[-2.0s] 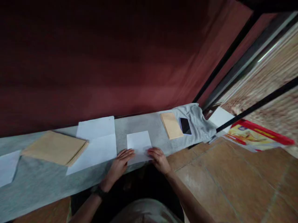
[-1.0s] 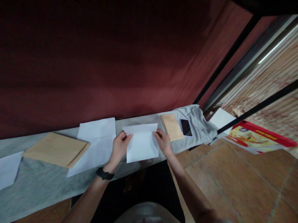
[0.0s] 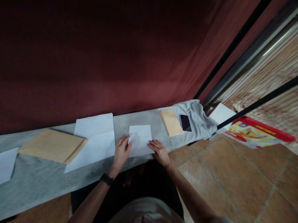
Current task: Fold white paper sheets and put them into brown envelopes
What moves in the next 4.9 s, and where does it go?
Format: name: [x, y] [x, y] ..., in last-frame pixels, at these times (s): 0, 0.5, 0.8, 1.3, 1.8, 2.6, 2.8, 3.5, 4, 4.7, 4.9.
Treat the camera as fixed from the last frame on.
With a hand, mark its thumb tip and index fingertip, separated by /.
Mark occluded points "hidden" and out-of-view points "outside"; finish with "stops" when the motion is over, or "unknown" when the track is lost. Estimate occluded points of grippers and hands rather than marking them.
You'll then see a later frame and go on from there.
small folded white paper sheet: [141, 141] [141, 139] [141, 134] [140, 132] stops
left hand: [132, 142]/[132, 137] [129, 151]/[133, 147] [130, 139]/[130, 140] [130, 133]/[130, 135] [130, 133]/[129, 134] [144, 142]/[144, 134] [142, 142]/[140, 133] [139, 143]/[139, 135] [148, 133]/[147, 126] [136, 134]/[131, 127] [136, 134]/[130, 127]
right hand: [155, 153]/[147, 145] [153, 148]/[148, 145] [152, 139]/[150, 140] [151, 134]/[150, 130] [148, 136]/[146, 131] [141, 143]/[141, 133] [144, 140]/[145, 131] [144, 146]/[147, 137] [145, 145]/[147, 136] [146, 132]/[147, 126] [147, 131]/[149, 125]

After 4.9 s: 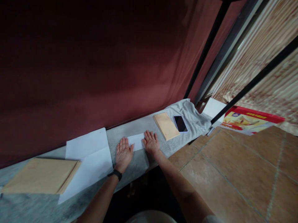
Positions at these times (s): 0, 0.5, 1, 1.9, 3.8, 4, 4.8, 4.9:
left hand: [132, 146]/[126, 139] [134, 145]/[126, 138] [130, 146]/[125, 139] [138, 145]/[135, 138] [131, 135]/[131, 139] [131, 145]/[130, 147] [135, 155]/[134, 146] [139, 157]/[138, 146]
right hand: [143, 140]/[144, 133] [143, 145]/[143, 137] [141, 147]/[144, 139] [142, 147]/[145, 138] unknown

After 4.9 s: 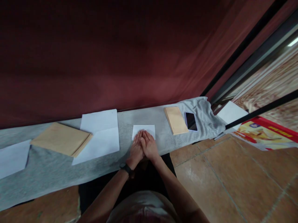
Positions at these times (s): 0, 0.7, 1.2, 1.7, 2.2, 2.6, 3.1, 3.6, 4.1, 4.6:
left hand: [144, 143]/[145, 133] [138, 143]/[135, 134] [146, 136]/[145, 128] [141, 135]/[140, 127] [138, 134]/[134, 126] [138, 134]/[134, 126] [152, 142]/[154, 134] [154, 132]/[155, 125] [149, 144]/[152, 136] [145, 150]/[146, 142]
right hand: [143, 139]/[143, 132] [150, 142]/[152, 133] [152, 140]/[152, 133] [145, 133]/[146, 127] [152, 132]/[154, 126] [146, 142]/[148, 134] [151, 143]/[152, 135] [152, 145]/[151, 137] [152, 145]/[151, 138] [145, 142]/[143, 137]

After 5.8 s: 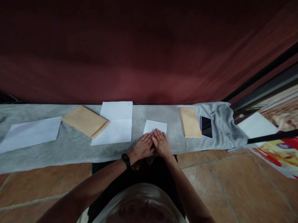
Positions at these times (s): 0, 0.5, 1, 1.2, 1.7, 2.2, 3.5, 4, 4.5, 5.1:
left hand: [155, 148]/[156, 137] [156, 148]/[156, 137] [152, 141]/[150, 131] [160, 139]/[161, 130] [153, 135]/[153, 125] [152, 134]/[150, 125] [153, 129]/[152, 121] [153, 129]/[153, 122] [154, 129]/[150, 121] [153, 129]/[150, 121]
right hand: [153, 139]/[153, 131] [159, 143]/[162, 134] [161, 143]/[163, 134] [161, 143]/[163, 134] [160, 140]/[161, 132] [158, 138]/[161, 129] [159, 132]/[161, 126] [157, 130]/[160, 123] [163, 130]/[167, 123] [158, 135]/[162, 128]

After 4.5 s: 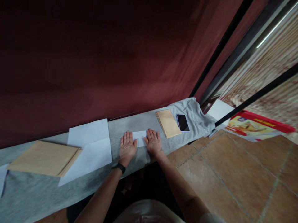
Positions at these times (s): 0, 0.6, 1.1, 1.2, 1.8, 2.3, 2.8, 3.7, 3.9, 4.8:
left hand: [135, 141]/[130, 133] [135, 141]/[130, 134] [134, 148]/[131, 139] [138, 151]/[136, 142] [136, 156]/[137, 145] [132, 156]/[128, 146] [137, 152]/[137, 142] [130, 146]/[128, 138] [135, 142]/[135, 135] [129, 139]/[130, 137]
right hand: [145, 139]/[148, 131] [140, 146]/[143, 137] [142, 146]/[145, 137] [143, 146]/[145, 137] [135, 154]/[136, 145] [144, 152]/[145, 143] [144, 150]/[145, 142] [143, 143]/[145, 135] [139, 140]/[140, 133] [142, 139]/[145, 132]

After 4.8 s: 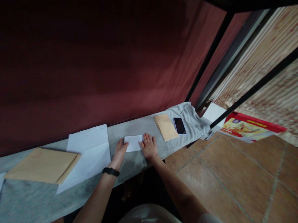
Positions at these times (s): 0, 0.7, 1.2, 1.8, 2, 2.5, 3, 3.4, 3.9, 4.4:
small folded white paper sheet: [134, 143] [138, 137] [138, 141] [137, 146] stops
right hand: [141, 143]/[143, 136] [143, 139]/[137, 138] unknown

